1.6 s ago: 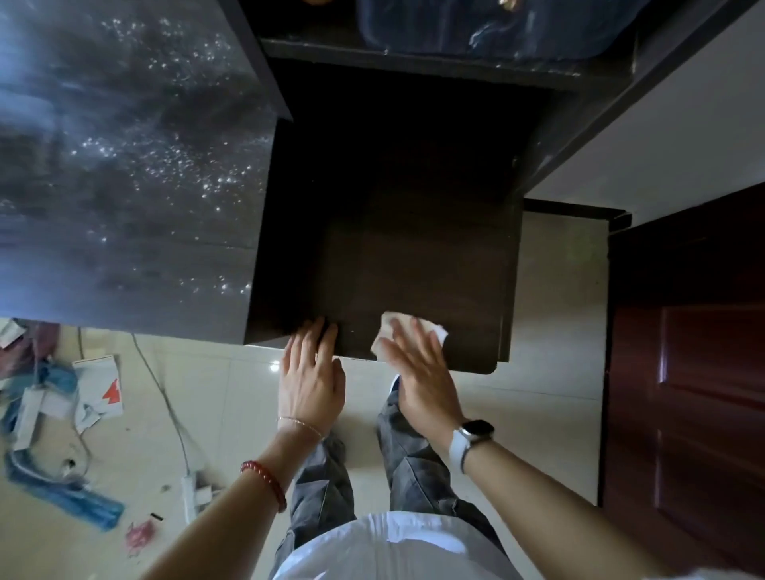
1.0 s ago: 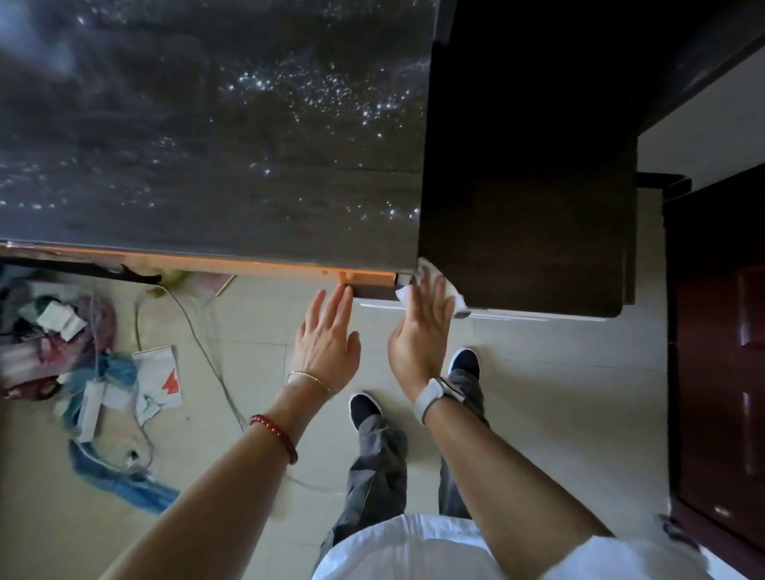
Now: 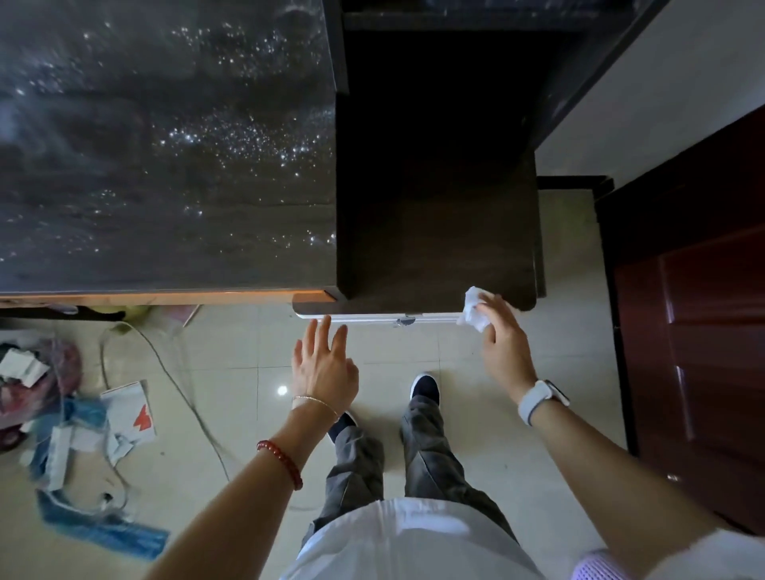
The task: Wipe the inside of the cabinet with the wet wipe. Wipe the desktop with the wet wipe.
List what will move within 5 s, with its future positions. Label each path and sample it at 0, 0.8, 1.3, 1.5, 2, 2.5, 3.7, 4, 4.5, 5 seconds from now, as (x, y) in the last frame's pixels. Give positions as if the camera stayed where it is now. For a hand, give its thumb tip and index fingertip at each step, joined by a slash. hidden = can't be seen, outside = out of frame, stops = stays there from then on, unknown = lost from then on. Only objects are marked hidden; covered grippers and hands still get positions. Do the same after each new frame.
white wet wipe: (478, 309) (274, 202) (268, 205) (271, 197) (285, 96) (299, 98) (252, 36) (300, 28) (274, 27) (302, 9)
left hand: (351, 350)/(341, 313) (142, 249)/(145, 222) (153, 229)/(150, 195) (144, 233)/(145, 199) (133, 196)/(133, 181) (146, 149)/(139, 121) (127, 99)/(122, 66) stops
right hand: (493, 326)/(474, 307) (310, 182)/(288, 152) (241, 224)/(260, 190) (249, 221)/(253, 186) (241, 118)/(290, 89) (250, 116)/(304, 104) (229, 33)/(252, 18) (272, 27)/outside (259, 44)/(265, 13) (281, 28)/outside

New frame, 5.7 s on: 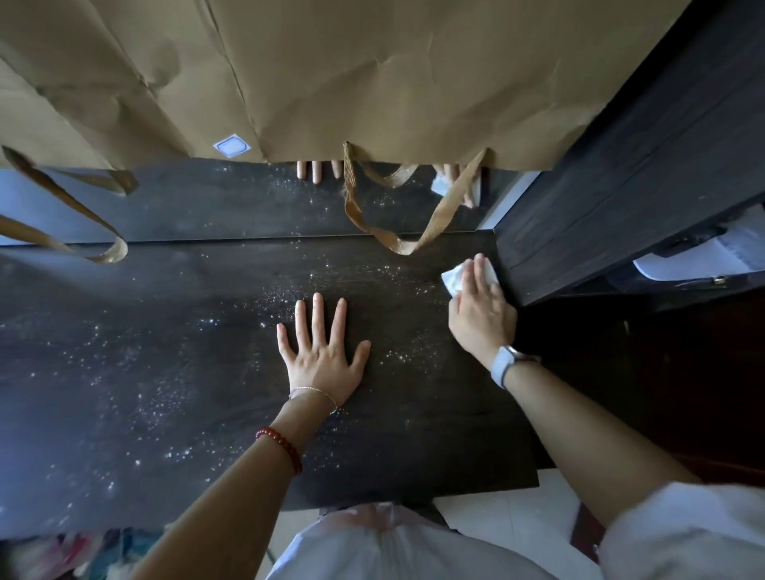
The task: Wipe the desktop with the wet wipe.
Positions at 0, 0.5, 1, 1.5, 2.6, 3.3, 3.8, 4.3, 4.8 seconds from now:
white wet wipe: (469, 277) (447, 303) (400, 374) (367, 413) (248, 353) (306, 289) (203, 280) (214, 265) (91, 277)
left hand: (365, 338)/(338, 296) (349, 333)/(338, 293) (349, 333)/(338, 292) (308, 334)/(310, 310) (156, 410)/(156, 381) (102, 364)/(82, 328) (97, 367)/(88, 332) (8, 362)/(35, 331) outside
right hand: (458, 294)/(471, 261) (443, 322)/(437, 293) (395, 404)/(380, 361) (363, 447)/(344, 403) (239, 379)/(230, 341) (285, 295)/(305, 273) (184, 294)/(193, 265) (186, 269)/(217, 241) (67, 286)/(99, 255)

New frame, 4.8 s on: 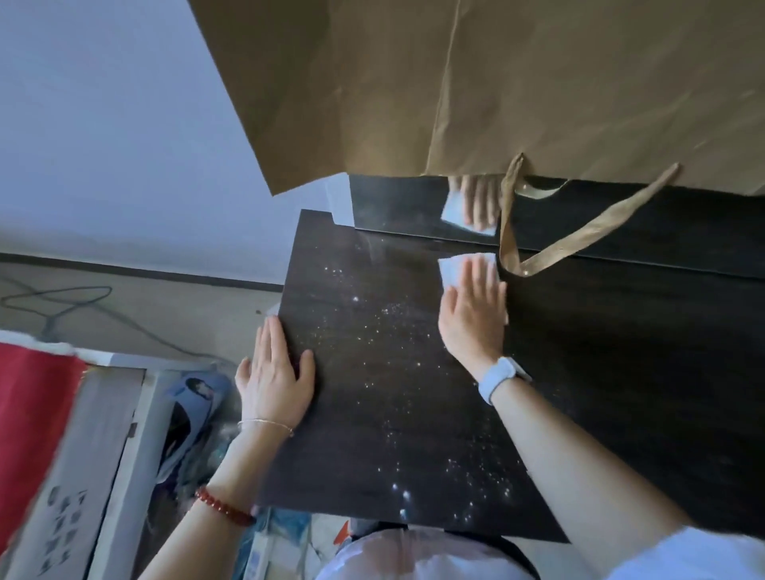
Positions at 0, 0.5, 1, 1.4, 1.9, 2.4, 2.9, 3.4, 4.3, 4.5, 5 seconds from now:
white wet wipe: (469, 277) (353, 264) (312, 249) (298, 386) (300, 434) (333, 432) (314, 350) (312, 442) (338, 361) (466, 341) (421, 330)
left hand: (303, 348)/(270, 313) (289, 348)/(273, 311) (278, 346)/(274, 313) (222, 365)/(246, 351) (249, 395)/(266, 377) (252, 427)/(263, 403) (243, 461)/(255, 435) (232, 455)/(233, 431) (289, 436)/(273, 402) (288, 436)/(273, 400) (307, 398)/(288, 360)
right hand: (455, 284)/(468, 256) (342, 274)/(344, 260) (296, 267)/(292, 237) (300, 411)/(274, 380) (304, 454)/(275, 426) (352, 450)/(316, 423) (314, 373)/(295, 336) (324, 430)/(295, 407) (324, 393)/(320, 355) (447, 360)/(456, 322) (398, 350)/(403, 313)

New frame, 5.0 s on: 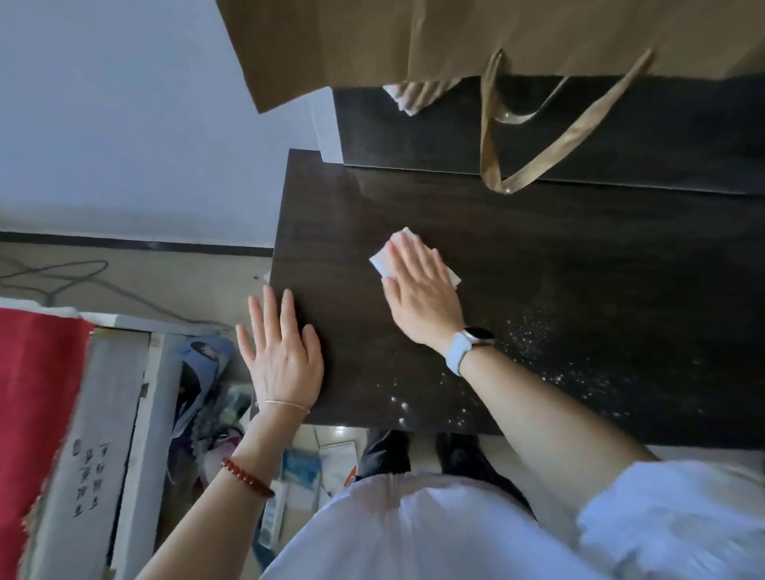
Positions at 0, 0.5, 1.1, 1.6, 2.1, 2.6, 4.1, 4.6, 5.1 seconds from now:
white wet wipe: (409, 258) (450, 335) (652, 382) (748, 398) (707, 388) (598, 352) (625, 346) (686, 372) (421, 383)
left hand: (304, 324)/(283, 293) (361, 315)/(359, 292) (469, 346)/(459, 316) (523, 344)/(514, 315) (540, 343)/(517, 312) (539, 329)/(530, 306) (450, 352)/(446, 318) (452, 348)/(447, 319) (338, 351)/(335, 319)
right hand: (388, 277)/(391, 244) (431, 355)/(435, 316) (636, 392)/(645, 358) (728, 396)/(742, 374) (689, 392)/(695, 360) (578, 369)/(571, 327) (608, 354)/(622, 324) (682, 376)/(696, 347) (397, 407)/(404, 362)

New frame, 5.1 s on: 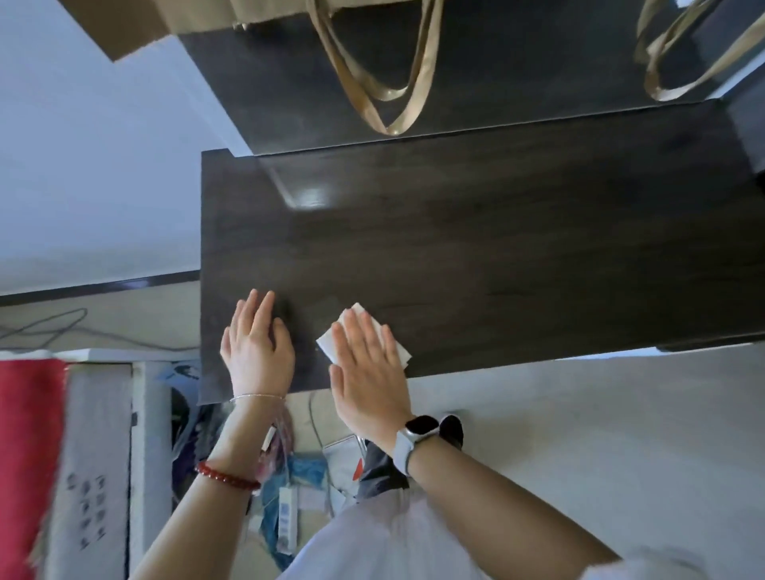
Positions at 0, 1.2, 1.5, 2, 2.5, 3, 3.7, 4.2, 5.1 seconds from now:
white wet wipe: (360, 338) (223, 379) (228, 305) (435, 327) (490, 325) (741, 291) (593, 277) (721, 223) (580, 169)
left hand: (272, 320)/(267, 293) (147, 389)/(145, 364) (159, 389)/(148, 362) (275, 357)/(267, 325) (305, 340)/(292, 313) (596, 321)/(575, 283) (555, 300)/(523, 285) (603, 230)/(588, 191) (535, 208)/(517, 196)
right hand: (338, 363)/(342, 323) (207, 408)/(200, 376) (213, 333)/(206, 302) (416, 342)/(434, 313) (474, 340)/(478, 310) (725, 305)/(733, 281) (588, 296)/(568, 257) (704, 223)/(726, 197) (569, 179)/(566, 146)

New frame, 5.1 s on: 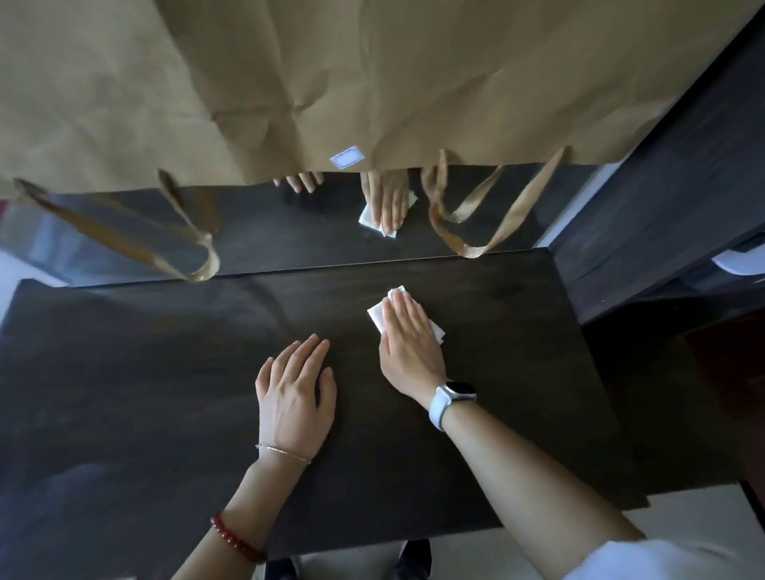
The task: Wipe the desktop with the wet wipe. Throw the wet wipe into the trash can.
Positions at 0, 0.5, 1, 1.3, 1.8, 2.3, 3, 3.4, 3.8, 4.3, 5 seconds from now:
white wet wipe: (402, 315) (140, 465) outside outside outside (7, 574) outside outside outside outside outside
left hand: (325, 367)/(324, 346) outside/(3, 504) outside outside outside outside/(90, 535) outside outside outside outside outside
right hand: (388, 326)/(390, 290) (154, 489)/(160, 439) outside outside (48, 511)/(24, 491) (112, 561)/(123, 518) outside outside outside outside outside

